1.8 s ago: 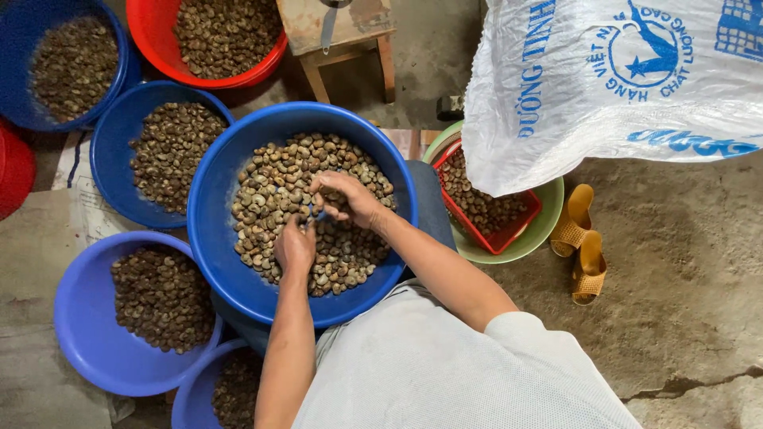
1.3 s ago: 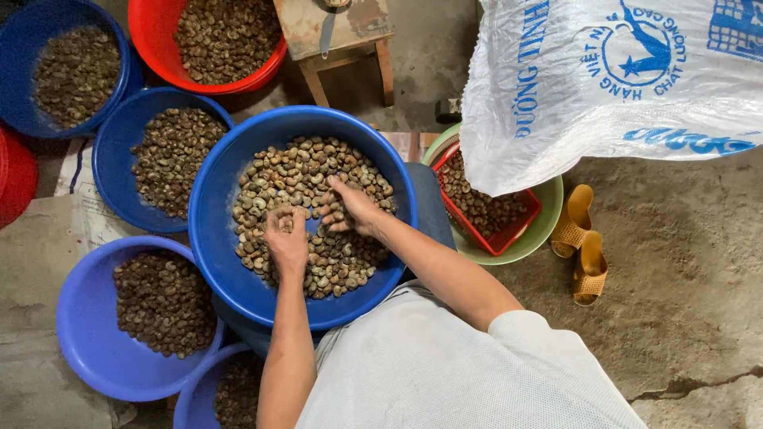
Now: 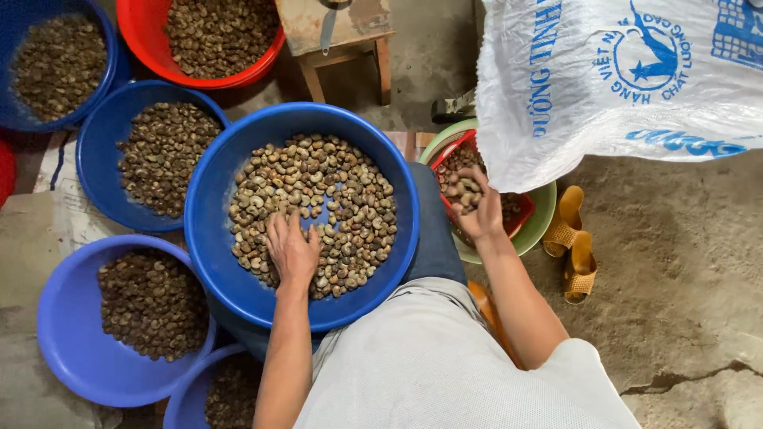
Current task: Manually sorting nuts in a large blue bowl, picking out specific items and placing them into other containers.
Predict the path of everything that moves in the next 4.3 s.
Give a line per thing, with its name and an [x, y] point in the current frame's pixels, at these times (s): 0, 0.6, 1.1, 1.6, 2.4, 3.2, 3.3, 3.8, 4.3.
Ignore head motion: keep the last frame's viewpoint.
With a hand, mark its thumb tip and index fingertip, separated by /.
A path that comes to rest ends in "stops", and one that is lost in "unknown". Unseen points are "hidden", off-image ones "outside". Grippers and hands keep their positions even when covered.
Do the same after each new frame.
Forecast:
left hand: [310, 226]/[297, 211] [303, 234]/[285, 220] [284, 231]/[280, 225] [252, 230]/[270, 241] [312, 261]/[307, 257] [318, 262]/[308, 245] [315, 253]/[310, 252] [281, 234]/[288, 239] [307, 251]/[293, 247]
right hand: [476, 165]/[460, 171] [505, 194]/[502, 194] [349, 206]/[343, 193] [319, 250]/[314, 240] [321, 245]/[320, 233] [331, 192]/[334, 202] [329, 201]/[331, 205] [336, 252]/[324, 243] [337, 256]/[338, 246]

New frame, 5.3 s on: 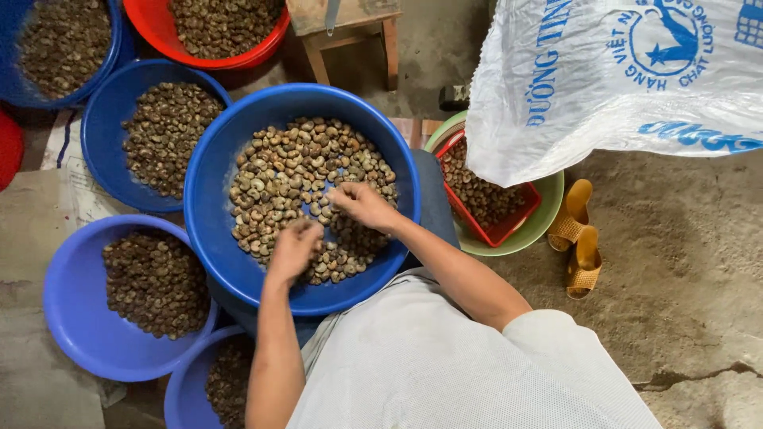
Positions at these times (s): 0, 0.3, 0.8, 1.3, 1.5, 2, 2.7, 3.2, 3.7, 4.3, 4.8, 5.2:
handful of cashew nuts: hidden hidden hidden hidden [300, 239] [280, 238] [307, 243] [312, 242] [300, 239] [331, 226] [449, 189] [491, 189]
left hand: [321, 230]/[322, 233] [338, 241]/[330, 234] [342, 239]/[334, 227] [345, 240]/[335, 235] [324, 236]/[317, 238] [275, 223]/[283, 217] [325, 249]/[318, 247] [317, 247]/[317, 247] [312, 242]/[312, 240] [321, 208]/[326, 204] [298, 212]/[284, 201] [321, 228]/[308, 207]
right hand: [330, 194]/[340, 207] [337, 210]/[343, 211] [348, 208]/[353, 209] [348, 206]/[352, 203] [349, 218]/[353, 208] [352, 227]/[354, 218] [341, 230]/[337, 216] [338, 225]/[335, 220] [331, 220]/[336, 219] [323, 192]/[322, 215] [445, 158]/[437, 171] [494, 176]/[491, 177]

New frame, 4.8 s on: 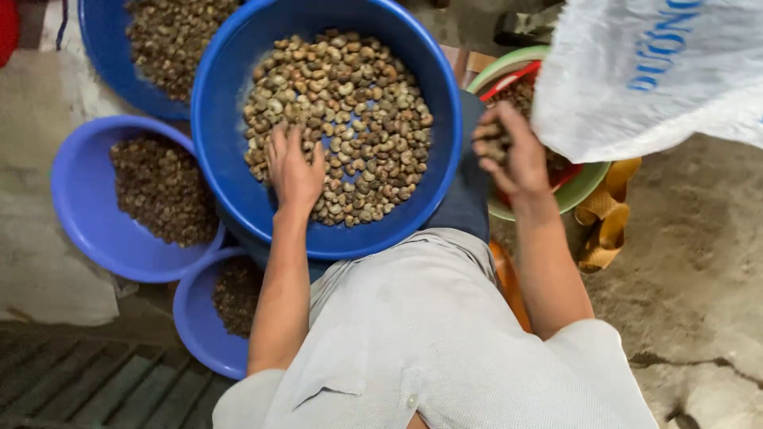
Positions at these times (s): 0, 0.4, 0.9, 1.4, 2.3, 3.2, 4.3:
handful of cashew nuts: [495, 142] [534, 147] hidden hidden hidden hidden hidden
left hand: [316, 144]/[302, 129] [339, 165]/[327, 139] [335, 161]/[327, 141] [333, 155]/[326, 149] [355, 169]/[341, 153] [361, 173]/[351, 153] [367, 159]/[366, 158]
right hand: [499, 104]/[485, 118] [542, 132]/[537, 132] [470, 118]/[475, 101] [384, 120]/[381, 108] [392, 116]/[394, 110] [377, 148]/[380, 133] [388, 96]/[392, 109]

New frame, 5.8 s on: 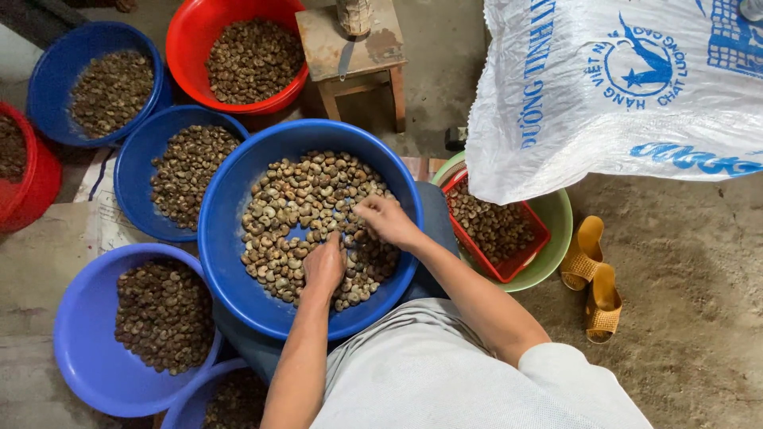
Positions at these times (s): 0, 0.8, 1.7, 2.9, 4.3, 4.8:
handful of cashew nuts: hidden [324, 247] [322, 244] hidden [327, 237] [333, 234]
left hand: [340, 250]/[336, 240] [323, 225]/[331, 232] [319, 228]/[326, 233] [335, 250]/[325, 236] [303, 214]/[301, 218] [342, 220]/[335, 211]
right hand: [357, 208]/[360, 211] [351, 238]/[349, 232] [350, 234]/[351, 233] [338, 224]/[347, 218] [324, 220]/[316, 231] [330, 199]/[326, 217]

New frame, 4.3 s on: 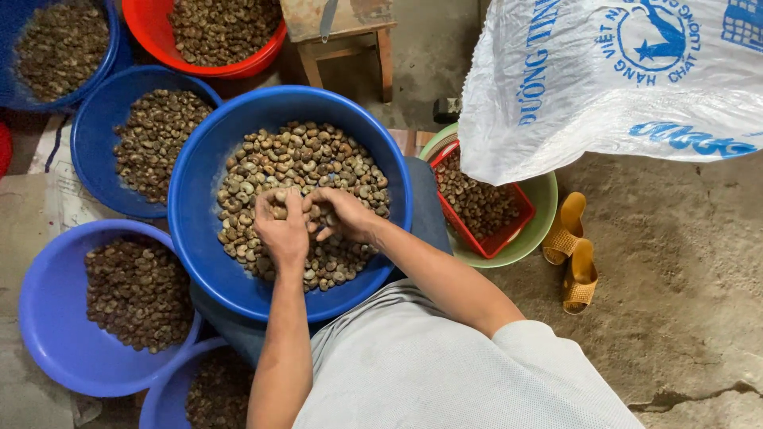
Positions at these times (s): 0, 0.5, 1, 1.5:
handful of cashew nuts: [312, 214] [320, 212] [342, 202] [466, 195]
left hand: [286, 191]/[283, 195] [328, 197]/[321, 187] [304, 212]/[295, 204] [322, 243]/[308, 232]
right hand: [309, 197]/[301, 208] [315, 174]/[311, 193] [334, 170]/[326, 186] [473, 168]/[460, 177]

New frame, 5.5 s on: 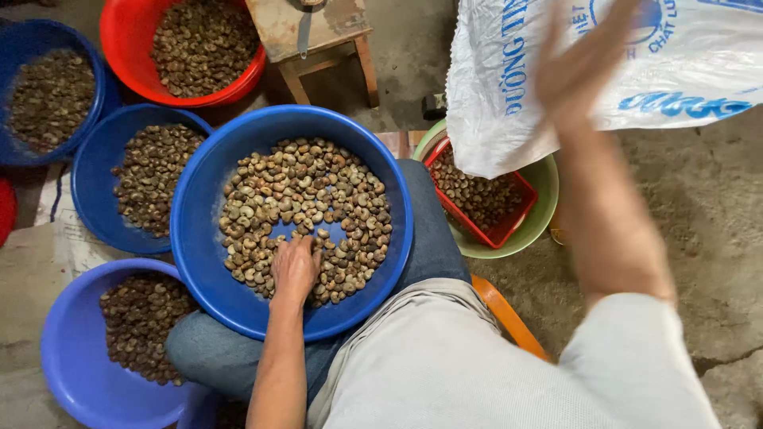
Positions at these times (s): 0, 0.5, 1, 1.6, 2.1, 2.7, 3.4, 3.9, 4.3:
handful of cashew nuts: hidden hidden hidden hidden hidden [287, 269] [310, 270] [287, 276] [286, 270]
left hand: [316, 257]/[309, 244] [285, 241]/[289, 236] [292, 248]/[291, 257] [312, 274]/[297, 266] [312, 274]/[300, 275] [283, 252]/[288, 256] [317, 275]/[310, 272] [288, 253]/[290, 257] [290, 253]/[294, 257]

